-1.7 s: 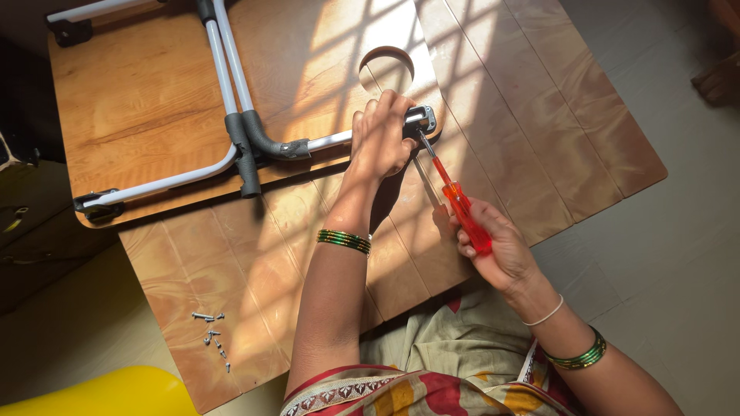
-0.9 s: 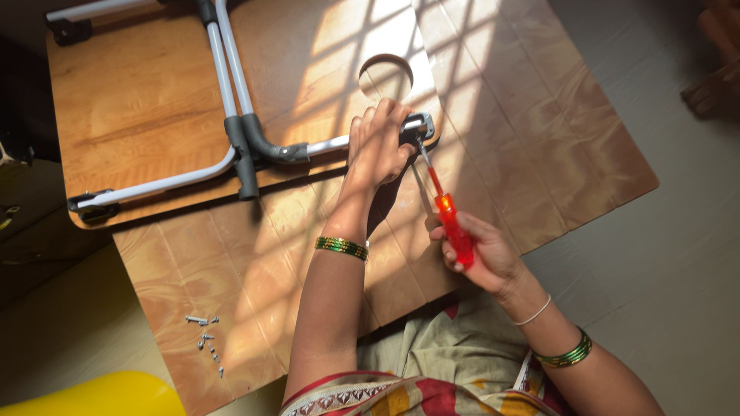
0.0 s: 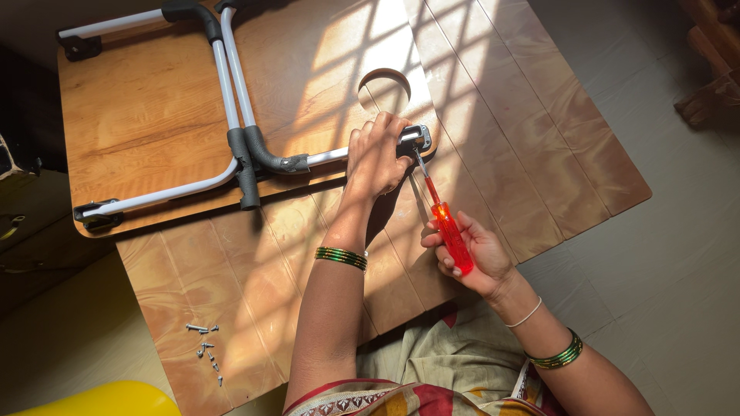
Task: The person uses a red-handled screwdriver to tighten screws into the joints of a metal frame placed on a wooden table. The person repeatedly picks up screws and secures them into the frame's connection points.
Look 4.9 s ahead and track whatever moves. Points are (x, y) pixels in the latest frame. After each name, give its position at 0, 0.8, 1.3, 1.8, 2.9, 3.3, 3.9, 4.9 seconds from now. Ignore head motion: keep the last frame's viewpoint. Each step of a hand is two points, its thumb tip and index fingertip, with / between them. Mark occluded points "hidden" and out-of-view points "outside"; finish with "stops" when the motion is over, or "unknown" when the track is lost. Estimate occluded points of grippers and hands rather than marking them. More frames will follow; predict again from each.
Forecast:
left hand: (410, 164)/(410, 128) (408, 164)/(408, 126) (407, 165)/(408, 129) (407, 165)/(408, 130) (406, 167)/(407, 132) (406, 166)/(407, 132) (406, 154)/(410, 128) (409, 133)/(405, 131)
right hand: (462, 214)/(434, 226) (453, 215)/(443, 220) (448, 219)/(439, 219) (451, 219)/(438, 218) (461, 213)/(439, 220) (446, 220)/(438, 219) (456, 218)/(430, 224) (449, 226)/(438, 223)

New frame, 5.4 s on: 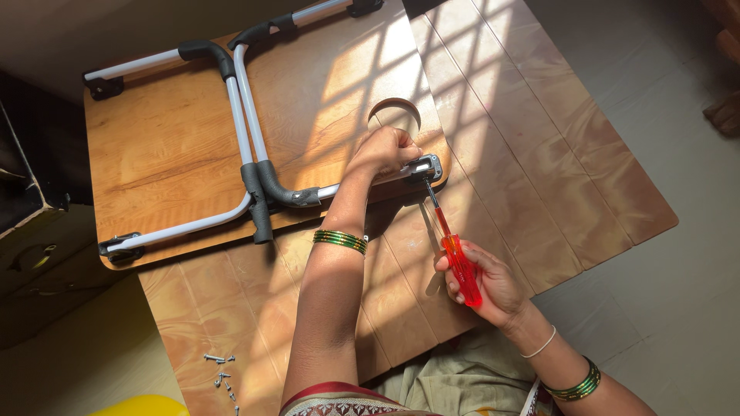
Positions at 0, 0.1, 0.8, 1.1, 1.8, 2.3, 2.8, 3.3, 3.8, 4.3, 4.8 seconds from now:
red-handled screwdriver: (454, 250) (454, 249) (463, 248) (488, 232) (501, 230) (500, 229) (496, 230) (445, 261) (377, 283) (381, 279) (382, 281)
wooden folding table with metal legs: (258, 133) (258, 134) (239, 242) stops
long silver screw: hidden hidden hidden (417, 181) (416, 166) (420, 164) (430, 192) (344, 286) (209, 338) stops
left hand: (420, 153)/(411, 155) (420, 153)/(410, 156) (389, 166)/(388, 162) (417, 185)/(415, 185) (426, 166)/(419, 172) (429, 168)/(426, 179) (429, 205)/(431, 210) (334, 307)/(334, 312) (205, 359)/(202, 364) (184, 360)/(189, 354) (143, 392)/(174, 353)
right hand: (469, 245)/(447, 245) (470, 245)/(447, 245) (478, 243)/(458, 244) (502, 233)/(484, 226) (522, 231)/(496, 226) (520, 230)/(496, 227) (515, 231)/(492, 229) (448, 275)/(442, 253) (379, 297)/(377, 273) (384, 293)/(382, 272) (386, 295)/(383, 275)

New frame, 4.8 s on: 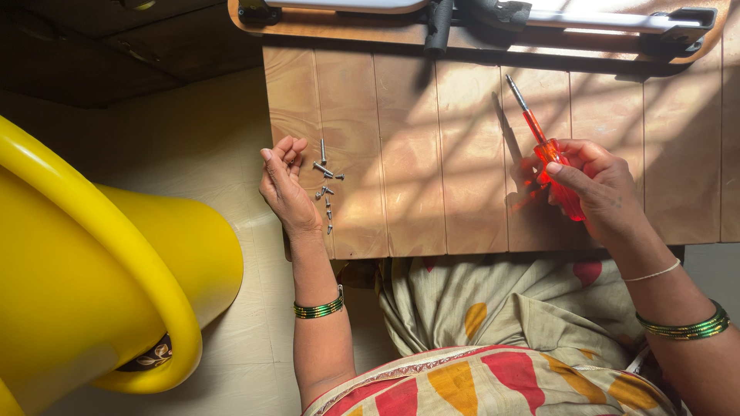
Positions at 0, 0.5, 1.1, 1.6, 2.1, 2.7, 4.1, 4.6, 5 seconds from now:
red-handled screwdriver: (548, 154) (549, 156) (549, 154) (549, 155) (561, 151) outside outside outside outside
wooden folding table with metal legs: (474, 23) (474, 23) (474, 23) (474, 23) (474, 23) outside outside outside outside
left hand: (263, 155)/(291, 139) (262, 162)/(272, 137) (244, 224)/(258, 183) (255, 199)/(267, 159) (458, 129)/(445, 98) (696, 74)/(695, 16) (644, 133)/(670, 43) (641, 134)/(664, 44) (643, 135)/(663, 44)
right hand: (551, 166)/(545, 150) (552, 168)/(543, 152) (552, 167)/(547, 148) (553, 165)/(546, 150) (571, 181)/(572, 151) outside outside outside outside

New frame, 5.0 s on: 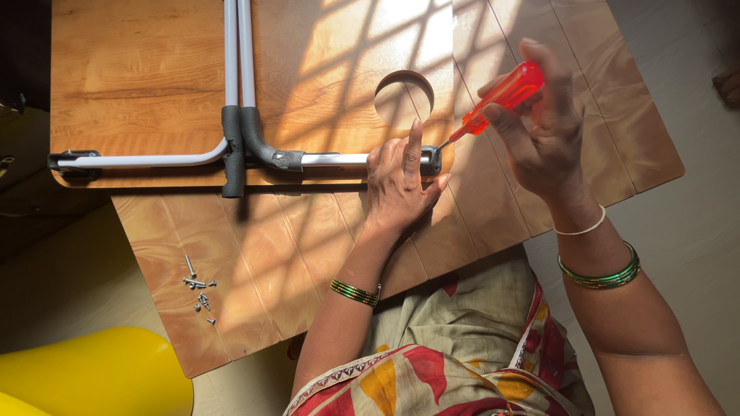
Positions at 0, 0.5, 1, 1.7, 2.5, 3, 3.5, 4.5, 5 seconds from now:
red-handled screwdriver: (493, 105) (465, 112) (464, 113) (457, 119) (468, 123) (473, 118) (473, 111) (471, 117) (471, 122)
left hand: (448, 180)/(413, 120) (449, 180)/(420, 126) (449, 180)/(419, 128) (447, 180)/(422, 133) (448, 178)/(430, 135) (448, 180)/(430, 136) (450, 179)/(426, 131) stops
right hand: (485, 105)/(523, 50) (451, 95)/(471, 80) (458, 96)/(478, 74) (450, 99)/(459, 79) (475, 90)/(473, 70) (488, 88)/(501, 76) (488, 88)/(494, 87) (484, 93)/(485, 76) (476, 95)/(490, 90)

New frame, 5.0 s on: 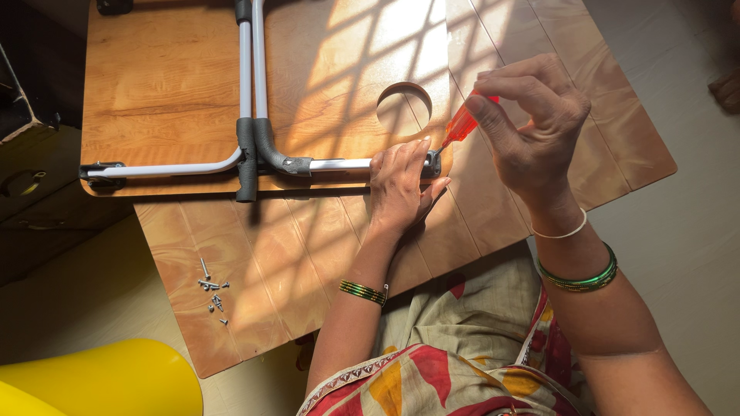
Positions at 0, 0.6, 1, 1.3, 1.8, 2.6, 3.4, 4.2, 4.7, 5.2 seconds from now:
red-handled screwdriver: (462, 121) (464, 115) (468, 113) (470, 110) (463, 117) (461, 106) (465, 116) (456, 111) (448, 122) (454, 112)
right hand: (466, 97)/(479, 92) (467, 95)/(476, 80) (485, 91)/(487, 85) (493, 88)/(485, 81) (461, 93)/(471, 85) (478, 82)/(473, 71) (470, 90)/(478, 72) (474, 90)/(472, 75) (453, 92)/(460, 92) (477, 97)/(471, 73)

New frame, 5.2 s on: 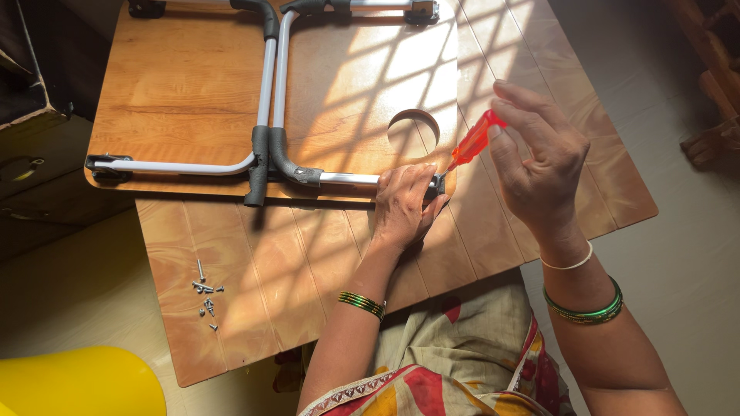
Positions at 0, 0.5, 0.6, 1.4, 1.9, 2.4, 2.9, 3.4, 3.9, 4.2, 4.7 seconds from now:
right hand: (496, 129)/(493, 108) (487, 123)/(493, 116) (496, 126)/(494, 113) (500, 125)/(498, 108) (473, 141)/(487, 126) (471, 142)/(483, 126) (467, 147)/(486, 130) (500, 136)/(495, 122) (495, 131)/(491, 112) (478, 136)/(487, 118) (500, 129)/(499, 114)

